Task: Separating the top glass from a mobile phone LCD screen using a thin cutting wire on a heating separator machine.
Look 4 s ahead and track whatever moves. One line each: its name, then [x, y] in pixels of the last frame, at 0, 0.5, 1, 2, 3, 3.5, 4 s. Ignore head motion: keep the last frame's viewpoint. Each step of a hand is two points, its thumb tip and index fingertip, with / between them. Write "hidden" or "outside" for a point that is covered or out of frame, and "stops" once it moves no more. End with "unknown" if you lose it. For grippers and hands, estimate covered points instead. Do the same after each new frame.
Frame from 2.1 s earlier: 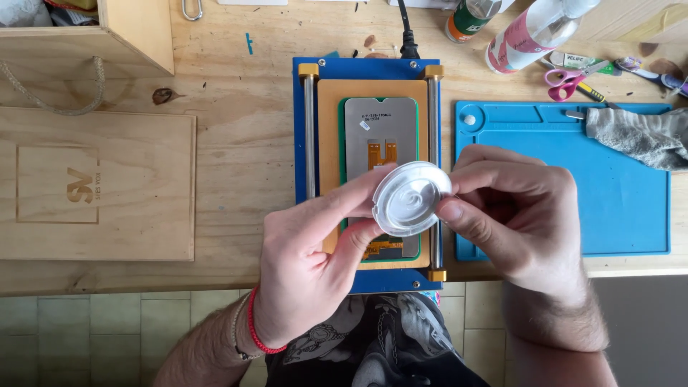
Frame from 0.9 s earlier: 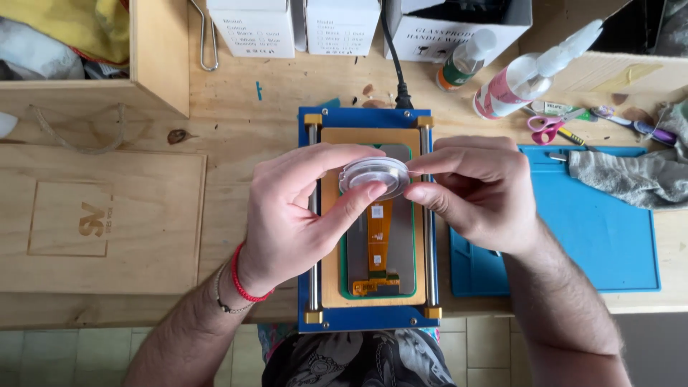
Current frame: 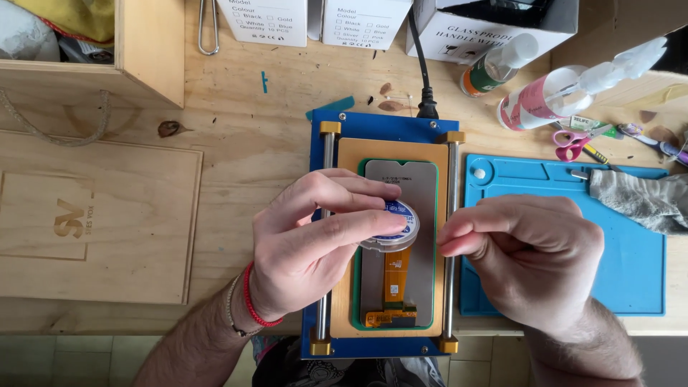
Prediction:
clear plastic wire spool with blue and white label: [387, 226] [397, 229] [400, 233] [388, 243] [373, 241] [379, 230] [379, 238]
left hand: [384, 216]/[396, 219] [400, 225]/[407, 224] [399, 226]/[409, 229] [378, 227]/[391, 237] [358, 223]/[374, 237] [367, 213]/[382, 227] [379, 226]/[381, 230]
right hand: [446, 237]/[446, 239] [448, 260]/[446, 259] [447, 264]/[447, 265] [447, 233]/[451, 225] [475, 217]/[476, 200] [623, 164]/[614, 162] outside

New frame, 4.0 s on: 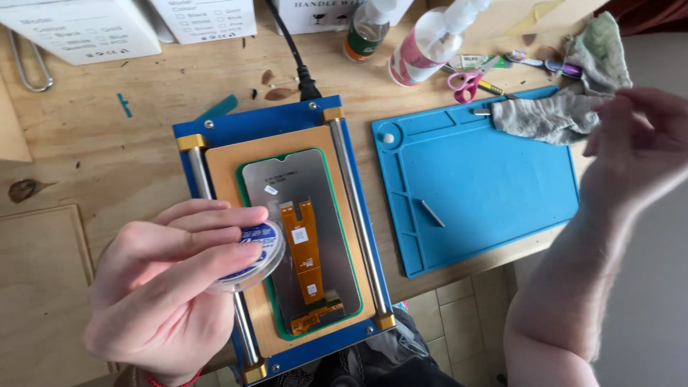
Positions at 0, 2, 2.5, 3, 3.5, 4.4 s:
clear plastic wire spool with blue and white label: [248, 254] [233, 252] [222, 247] [226, 250] stops
metal scalpel: hidden [442, 288] [453, 144] [475, 114] [515, 127] [437, 286]
left hand: [246, 240]/[248, 245] [216, 232]/[230, 248] [207, 232]/[219, 243] [227, 232]/[225, 240] [237, 239]/[225, 239] [218, 238]/[233, 248]
right hand: [625, 99]/[614, 106] [468, 291]/[458, 266] [509, 138]/[454, 146] [450, 113]/[462, 111] [482, 118]/[494, 123] [399, 277]/[384, 263]

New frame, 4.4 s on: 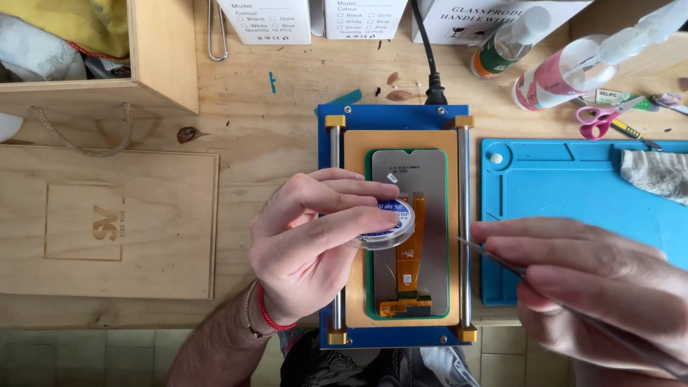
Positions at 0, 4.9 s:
clear plastic wire spool with blue and white label: [383, 223] [402, 239]
left hand: [372, 207]/[388, 218] [392, 233]/[406, 237]

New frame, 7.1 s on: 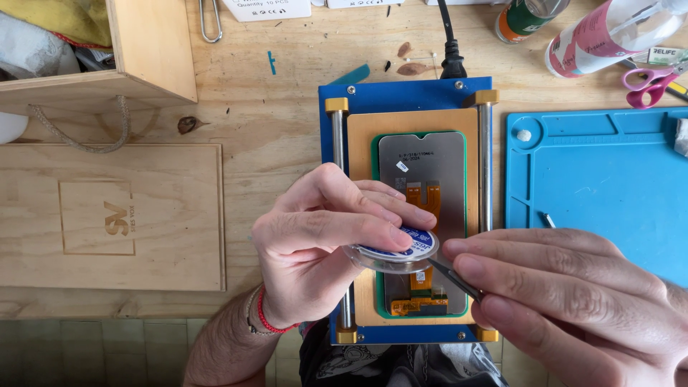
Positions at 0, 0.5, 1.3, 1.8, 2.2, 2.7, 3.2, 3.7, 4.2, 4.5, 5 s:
clear plastic wire spool with blue and white label: [398, 247] [397, 246] [403, 244] [402, 245] [403, 245] [403, 243] [399, 239] [414, 247] [414, 246] [412, 244] [402, 225]
metal scalpel: [505, 315] [504, 315] [517, 315] [518, 316] [516, 314] [520, 316] [564, 304] [601, 308] [624, 283] [632, 281] [639, 242]
left hand: [381, 239]/[401, 243] [381, 237]/[401, 243] [399, 238]/[405, 245] [396, 236]/[406, 241] [398, 236]/[405, 244] [397, 236]/[405, 246] [390, 231]/[401, 240] [407, 241]/[416, 248] [414, 243]/[416, 248] [412, 240]/[414, 247] [391, 214]/[403, 224]
right hand: [489, 327]/[481, 302] [489, 325]/[477, 303] [498, 334]/[483, 295] [498, 339]/[485, 298] [499, 336]/[482, 295] [506, 343]/[481, 299] [572, 320]/[548, 289] [458, 297]/[456, 257] [462, 258]/[473, 258] [483, 258]/[482, 252] [685, 282]/[639, 253]

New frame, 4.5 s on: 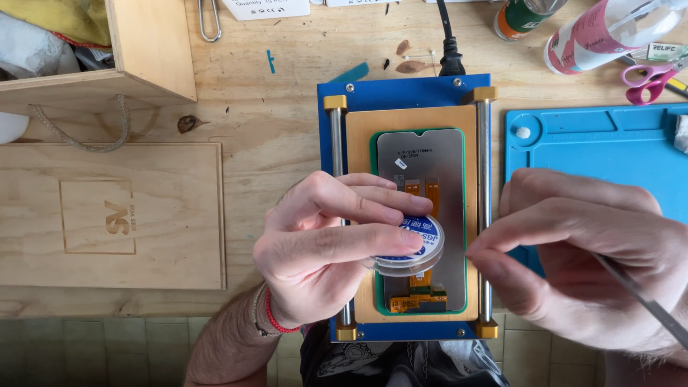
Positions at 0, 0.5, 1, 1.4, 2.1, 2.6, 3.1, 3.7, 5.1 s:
clear plastic wire spool with blue and white label: [407, 244] [397, 225] [394, 229] [396, 233] [396, 235] [397, 237] [396, 238] [395, 238] [389, 241]
metal scalpel: [626, 279] [635, 241] [553, 305] [542, 308] [537, 312] [537, 313] [533, 315] [532, 314] [525, 317]
left hand: [407, 240]/[409, 247] [386, 214]/[398, 224] [379, 217]/[395, 230] [384, 222]/[397, 231] [386, 228]/[401, 232] [385, 230]/[400, 233] [387, 228]/[399, 234] [385, 229]/[399, 235] [382, 238]/[393, 237]
right hand: [478, 258]/[477, 251] [680, 281]/[635, 251] [534, 327]/[531, 291] [511, 314]/[493, 272] [513, 329]/[485, 279] [511, 328]/[486, 278] [510, 332]/[488, 282] [512, 331]/[487, 281] [493, 342]/[496, 298]

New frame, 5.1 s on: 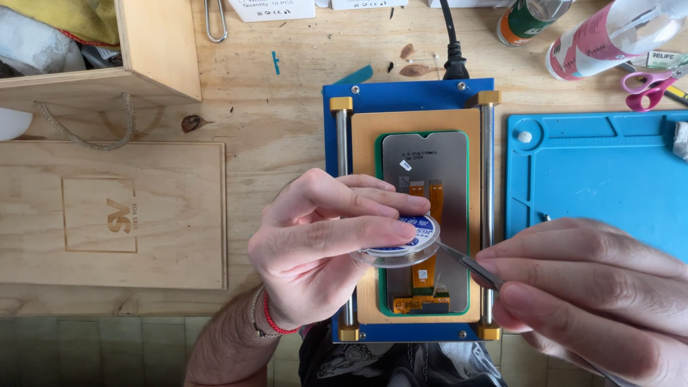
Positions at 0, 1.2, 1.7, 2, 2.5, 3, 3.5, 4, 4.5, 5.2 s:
clear plastic wire spool with blue and white label: [401, 239] [404, 243] [406, 244] [406, 241] [407, 241] [408, 240] [409, 241] [405, 243] [422, 250] [425, 243]
metal scalpel: [535, 315] [534, 322] [533, 320] [534, 320] [534, 319] [536, 316] [537, 317] [537, 320] [559, 278] [579, 258]
left hand: [394, 235]/[405, 234] [401, 237]/[408, 241] [400, 238]/[409, 241] [400, 239]/[409, 239] [398, 238]/[409, 238] [400, 237]/[410, 236] [403, 238]/[412, 232] [401, 237]/[409, 241] [415, 242]/[422, 248] [418, 239]/[426, 237]
right hand: [503, 340]/[506, 297] [510, 342]/[493, 298] [514, 339]/[496, 294] [509, 338]/[494, 294] [509, 336]/[497, 294] [509, 334]/[499, 289] [503, 340]/[506, 296] [514, 339]/[510, 302] [459, 289]/[459, 248] [473, 256]/[471, 237]

